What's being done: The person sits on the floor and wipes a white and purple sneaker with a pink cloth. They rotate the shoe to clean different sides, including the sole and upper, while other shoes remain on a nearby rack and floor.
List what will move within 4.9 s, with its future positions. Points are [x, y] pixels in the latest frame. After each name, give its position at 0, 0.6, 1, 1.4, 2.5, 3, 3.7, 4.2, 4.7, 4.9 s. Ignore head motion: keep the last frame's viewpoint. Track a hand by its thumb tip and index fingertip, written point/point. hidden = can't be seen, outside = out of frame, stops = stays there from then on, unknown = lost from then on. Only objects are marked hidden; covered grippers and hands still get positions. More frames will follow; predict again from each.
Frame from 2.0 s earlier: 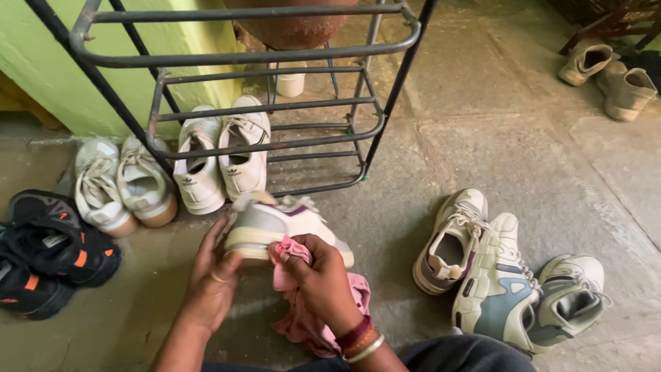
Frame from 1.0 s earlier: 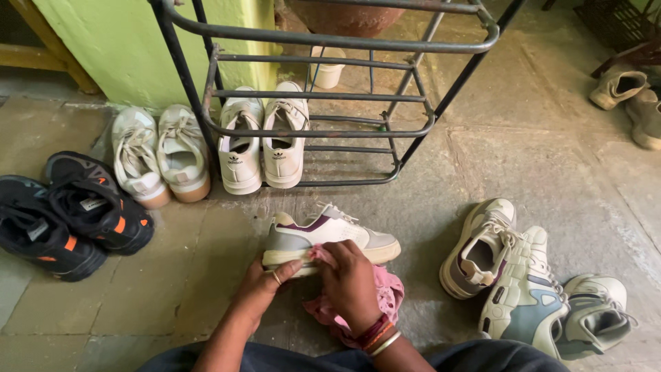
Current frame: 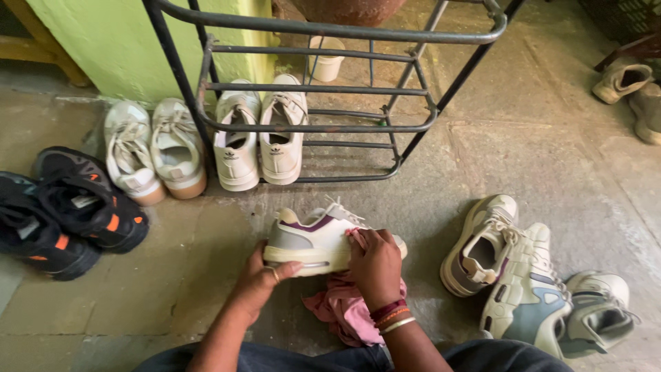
left hand: [296, 263]/[287, 242] [303, 268]/[292, 244] [305, 269]/[293, 245] [302, 265]/[290, 244] [304, 269]/[291, 244] [304, 269]/[291, 245] [305, 269]/[291, 244] [310, 270]/[294, 246] [306, 264]/[295, 246] [302, 261]/[294, 245]
right hand: [354, 235]/[358, 233] [323, 247]/[323, 235] [368, 235]/[368, 231] [342, 251]/[343, 237] [342, 245]/[340, 233] [326, 243]/[327, 241] [355, 245]/[356, 241] [316, 257]/[312, 245] [363, 235]/[363, 235] [350, 248]/[348, 244]

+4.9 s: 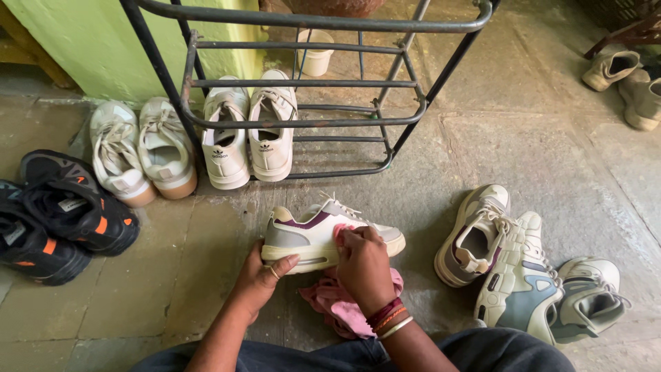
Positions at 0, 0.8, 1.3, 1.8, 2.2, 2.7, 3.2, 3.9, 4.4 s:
right hand: [342, 243]/[340, 238] [354, 232]/[347, 226] [324, 244]/[321, 236] [357, 229]/[357, 226] [324, 243]/[324, 230] [327, 242]/[320, 231] [345, 236]/[343, 225] [334, 241]/[329, 235] [351, 239]/[345, 237]

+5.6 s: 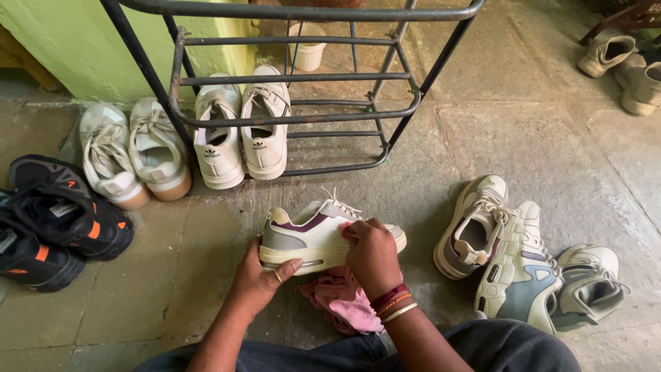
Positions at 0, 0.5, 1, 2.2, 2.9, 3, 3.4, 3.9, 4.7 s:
pink cloth: [344, 300] [348, 296] [345, 297] [343, 297] [345, 296] [345, 296] [343, 297] [346, 295] [356, 286]
left hand: [299, 262]/[279, 240] [299, 265]/[278, 239] [298, 262]/[277, 239] [295, 258]/[276, 237] [299, 260]/[276, 238] [298, 260]/[276, 239] [297, 258]/[276, 240] [295, 257]/[274, 238] [286, 250]/[275, 235]
right hand: [350, 234]/[346, 230] [315, 246]/[308, 229] [337, 234]/[330, 230] [353, 232]/[347, 228] [319, 246]/[307, 238] [326, 245]/[315, 237] [348, 227]/[348, 230] [323, 251]/[315, 237] [397, 225]/[398, 220]

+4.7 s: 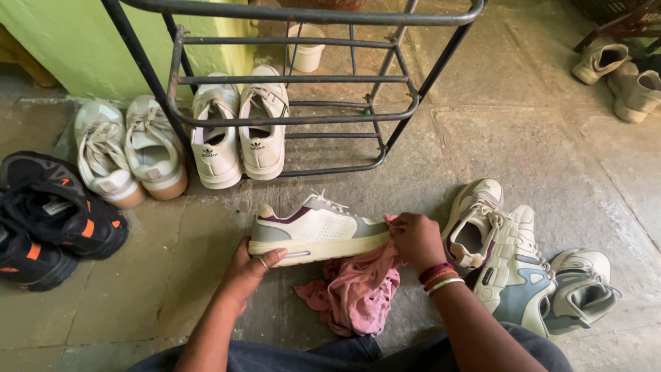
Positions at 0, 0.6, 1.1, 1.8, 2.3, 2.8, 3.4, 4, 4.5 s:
white and purple sneaker: [320, 231] [327, 234] [329, 239] [334, 227] stops
pink cloth: [353, 287] [341, 296] [348, 298] [343, 287] stops
left hand: [283, 251]/[273, 235] [297, 261]/[277, 239] [315, 266]/[285, 252] [300, 249]/[286, 228] [294, 244]/[283, 227] [296, 245]/[284, 228] stops
right hand: [394, 226]/[395, 222] [320, 249]/[313, 230] [337, 230]/[335, 220] [332, 236]/[319, 221] [325, 246]/[305, 215] [350, 234]/[341, 212] [326, 237]/[310, 215] [343, 226]/[333, 212] [315, 270]/[307, 222]

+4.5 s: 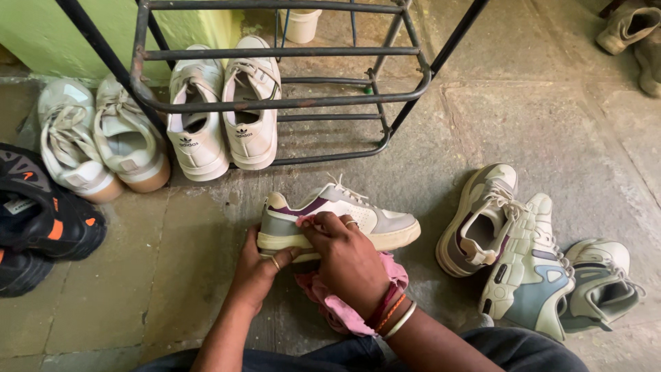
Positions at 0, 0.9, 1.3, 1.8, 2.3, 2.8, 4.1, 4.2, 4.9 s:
white and purple sneaker: [335, 222] [334, 221] [335, 223] [333, 218] [334, 219] [333, 220] [329, 220] [328, 218] [320, 219]
pink cloth: [345, 296] [345, 296] [345, 297] [343, 293] [346, 289] [349, 290] [353, 286] [356, 282] [353, 288]
left hand: [294, 249]/[278, 227] [295, 249]/[279, 226] [296, 245]/[281, 224] [290, 237]/[281, 225] [292, 237]/[281, 226] [292, 240]/[284, 227] [289, 238]/[281, 228] [285, 237]/[278, 227] [277, 237]/[269, 228]
right hand: [311, 277]/[302, 223] [319, 234]/[318, 209] [315, 242]/[302, 229] [333, 232]/[333, 230] [305, 252]/[294, 237] [356, 217]/[365, 224] [357, 215]/[363, 218] [374, 213]/[380, 219] [363, 215]/[363, 211]

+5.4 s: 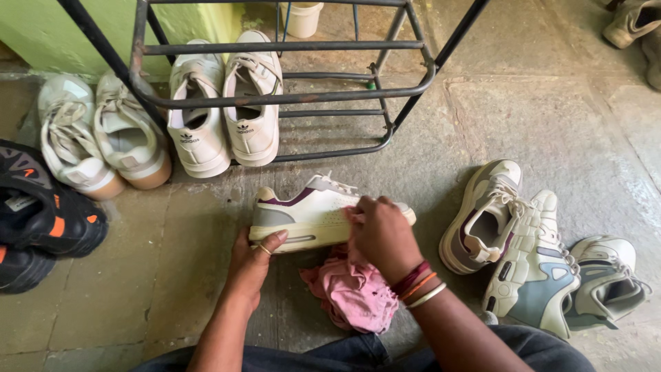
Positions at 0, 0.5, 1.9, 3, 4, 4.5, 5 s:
left hand: [282, 235]/[271, 220] [278, 233]/[268, 223] [282, 236]/[279, 226] [287, 234]/[281, 227] [295, 239]/[284, 224] [299, 241]/[288, 226] [293, 239]/[288, 228]
right hand: [347, 212]/[357, 213] [391, 203]/[394, 204] [377, 205]/[391, 208] [371, 209]/[380, 218] [336, 225]/[339, 227] [323, 240]/[324, 236] [330, 235]/[327, 231]

